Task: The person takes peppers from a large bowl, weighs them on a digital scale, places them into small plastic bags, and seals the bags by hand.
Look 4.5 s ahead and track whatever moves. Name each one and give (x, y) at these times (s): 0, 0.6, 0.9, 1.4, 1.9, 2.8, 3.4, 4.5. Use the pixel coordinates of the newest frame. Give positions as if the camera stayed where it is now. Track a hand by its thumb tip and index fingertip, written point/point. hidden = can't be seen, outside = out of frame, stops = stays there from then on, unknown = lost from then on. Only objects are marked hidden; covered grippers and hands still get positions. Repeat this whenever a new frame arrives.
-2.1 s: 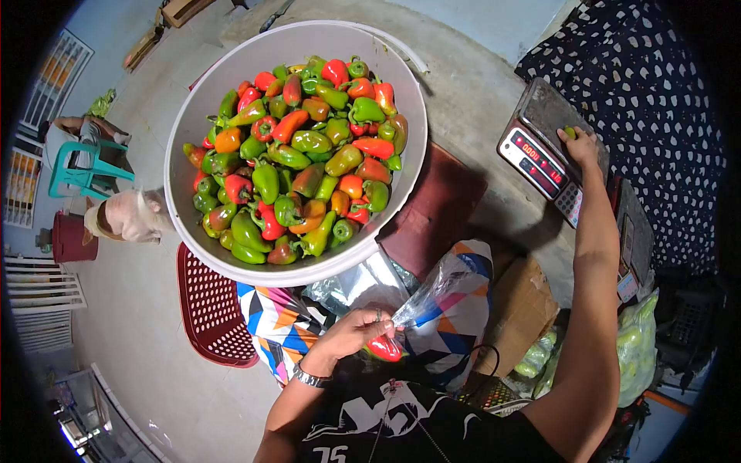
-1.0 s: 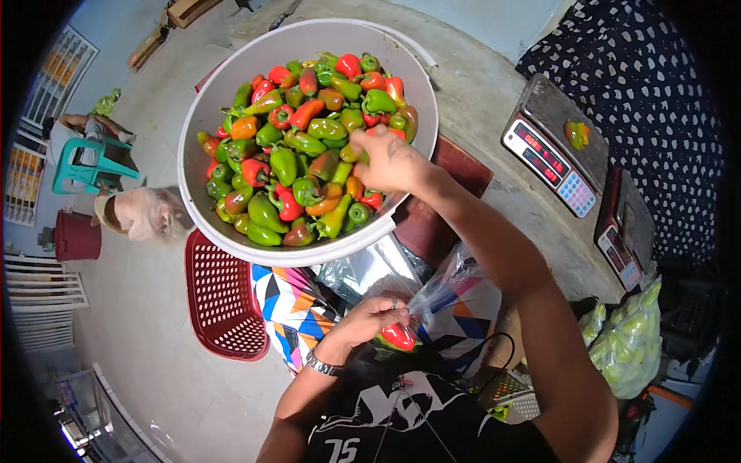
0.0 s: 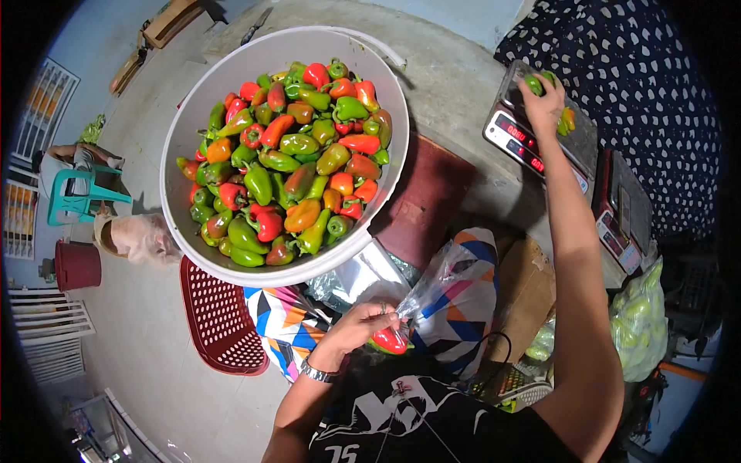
clear bag of red and green peppers: (390, 338) (393, 333) (390, 336) (371, 357) (363, 364) (461, 327) (353, 243) (333, 318)
round bright green pepper: (533, 84) (533, 96) (535, 100) (541, 111) stops
olive green pepper: (546, 79) (543, 91) (542, 93) (551, 103) stops
left hand: (395, 317)/(395, 328) (398, 312)/(397, 323) (395, 313)/(396, 326) (378, 333)/(376, 341) (355, 344)/(359, 345) (419, 288)/(437, 276) (367, 259)/(369, 246) (292, 260)/(295, 246)
right hand: (519, 81)/(535, 74) (522, 94)/(542, 87) (527, 98)/(547, 86) (399, 343)/(408, 329) (405, 291)/(412, 310) (459, 406)/(434, 407) (421, 377)/(406, 396) (363, 321)/(361, 338)

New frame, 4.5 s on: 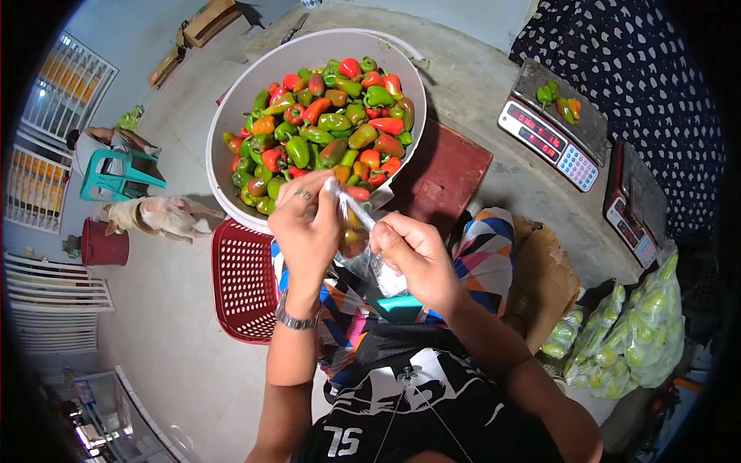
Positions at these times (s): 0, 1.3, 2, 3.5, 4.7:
clear bag of red and green peppers: (353, 231) (390, 242) (379, 174) (401, 218) (396, 260)
left hand: (325, 183)/(328, 174) (370, 219)/(373, 215) (364, 172)/(360, 168) (382, 214)/(384, 209) (393, 248)/(399, 238)
right hand: (378, 227)/(376, 251) (408, 200)/(403, 197) (401, 186)/(391, 167) (403, 236)/(405, 219) (407, 245)/(410, 253)

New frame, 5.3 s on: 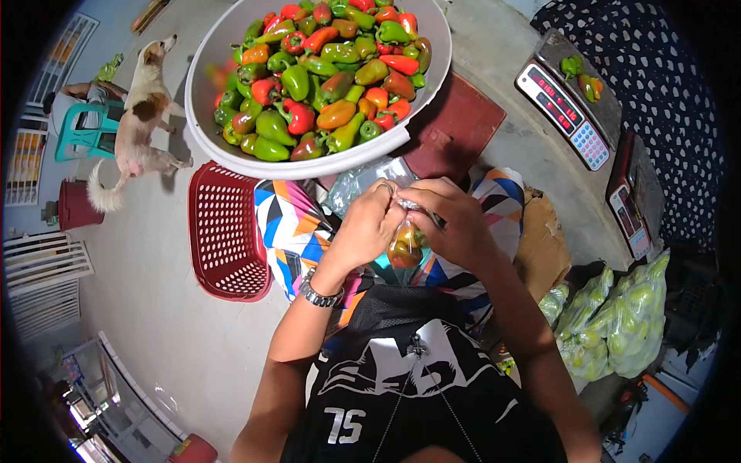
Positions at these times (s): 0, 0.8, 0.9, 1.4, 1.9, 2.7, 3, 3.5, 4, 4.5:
clear bag of red and green peppers: (405, 242) (395, 225) (386, 229) (393, 202) (394, 208) (397, 232) (397, 235) (396, 204) stops
left hand: (394, 204)/(395, 199) (384, 207)/(385, 201) (377, 202)/(375, 197) (386, 210)/(389, 203) (387, 218)/(390, 210) (389, 221)/(388, 216) (386, 225)/(385, 226) (384, 210)/(390, 215) (386, 210)/(392, 214) (391, 214)/(396, 215)
right hand: (414, 214)/(408, 196) (403, 203)/(403, 206) (394, 216)/(398, 205) (396, 214)/(397, 203) (396, 221)/(402, 213) (401, 221)/(406, 218) (400, 222)/(402, 217) (396, 224)/(400, 219) (397, 219)/(400, 213) (397, 220)/(405, 215)

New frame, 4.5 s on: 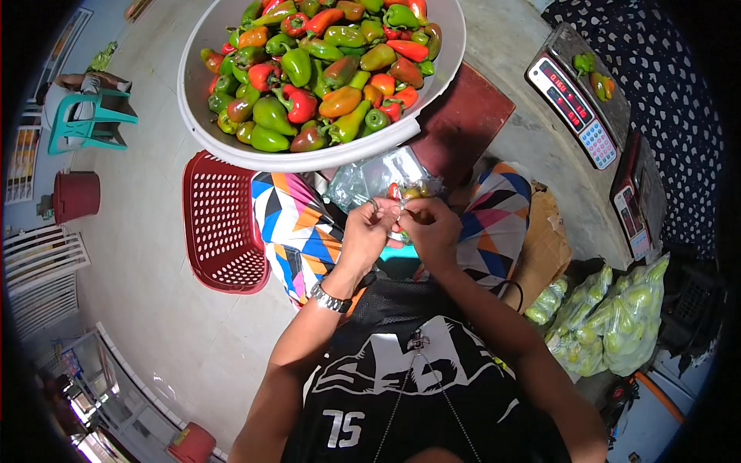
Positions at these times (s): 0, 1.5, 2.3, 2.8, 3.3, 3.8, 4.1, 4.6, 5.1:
clear bag of red and green peppers: (404, 197) (399, 194) (407, 190) (392, 223) (386, 288) (214, 241) (258, 247) stops
empty clear plastic bag: hidden hidden hidden hidden hidden (395, 189) (397, 191) (423, 195) (447, 203)
left hand: (396, 208)/(401, 210) (402, 212)/(404, 210) (400, 209)/(406, 207) (403, 219)/(406, 206) (397, 287)/(397, 273) (200, 238)/(200, 230) (245, 232)/(244, 233) (253, 221)/(256, 222) (418, 178)/(402, 115)
right hand: (402, 215)/(411, 210) (404, 217)/(409, 203) (412, 213)/(410, 207) (406, 206)/(408, 203) (394, 264)/(399, 256) (399, 216)/(398, 197) (399, 201)/(398, 195) (449, 180)/(438, 186) (449, 169)/(436, 170)

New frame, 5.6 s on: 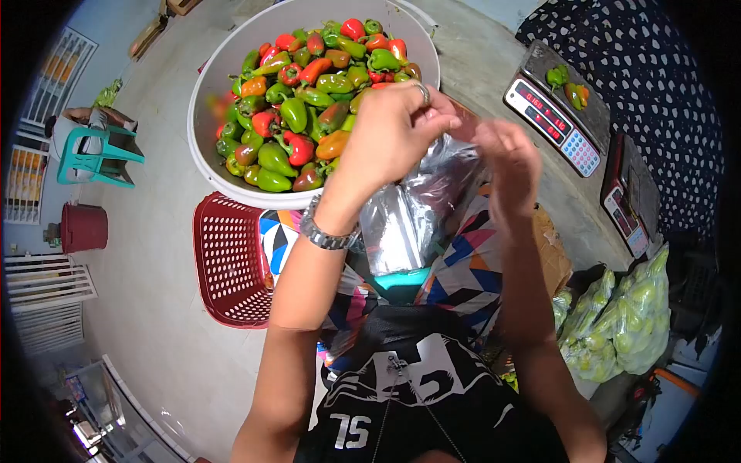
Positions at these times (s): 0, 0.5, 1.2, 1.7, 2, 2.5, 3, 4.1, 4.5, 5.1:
empty clear plastic bag: (446, 174) (451, 166) (427, 212) (414, 223) (417, 224) (398, 263) (405, 249) (410, 241) (410, 245) (414, 251)
round bright green pepper: (555, 78) (555, 78) (555, 78) (555, 78) (555, 78) (555, 78) (555, 78) (555, 78) (557, 77) (536, 71)
orange pepper: (332, 145) (332, 145) (332, 145) (332, 145) (332, 145) (326, 146) (394, 105) (589, 108) stops
left hand: (449, 119)/(444, 111) (430, 139)/(417, 141) (399, 230)/(385, 229) (376, 233)/(398, 220) (390, 264)/(409, 219) (381, 286)/(386, 260) (384, 276)/(394, 244) (388, 267)/(397, 235) (389, 269)/(398, 236) (394, 276)/(403, 244)
right hand: (483, 129)/(480, 121) (486, 115)/(491, 108) (457, 216)/(461, 218) (461, 236)/(437, 225) (454, 249)/(435, 230) (327, 160)/(322, 135) (391, 76)/(370, 94) (592, 106)/(605, 110) (545, 75)/(566, 90) (531, 72)/(544, 81)

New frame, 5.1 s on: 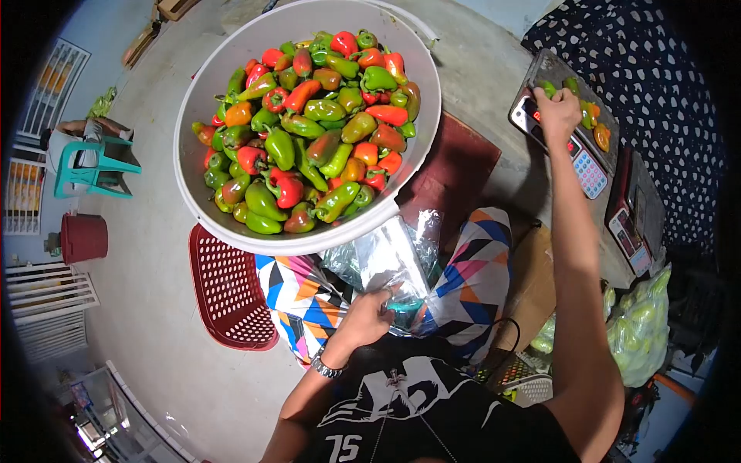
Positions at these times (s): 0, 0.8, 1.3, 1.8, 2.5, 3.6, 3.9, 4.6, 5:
empty clear plastic bag: (410, 289) (411, 293) (410, 294) (409, 293) (412, 285) (417, 284) (424, 282) (413, 298) (418, 297)
round bright green pepper: (546, 90) (375, 159) (374, 159) (360, 180) (343, 204) stops
olive green pepper: (571, 86) (571, 86) (571, 86) (571, 86) (571, 86) (598, 67) (495, 108) (376, 161) (376, 161)
long yellow-green pepper: (337, 201) (337, 201) (337, 201) (332, 197) (565, 88) (570, 101) stops
left hand: (389, 314)/(398, 282) (392, 312)/(400, 283) (393, 305)/(398, 281) (390, 305)/(391, 291) (393, 299)/(391, 290) (400, 301)/(410, 274) (404, 301)/(419, 273) (398, 313)/(409, 283) (403, 313)/(412, 281)
right hand: (541, 91)/(554, 102) (376, 171)/(376, 146) (373, 164)/(378, 143) (348, 202)/(332, 177) (556, 90)/(571, 93) (585, 59)/(601, 69) (488, 115)/(492, 97) outside (592, 436)/(549, 445)

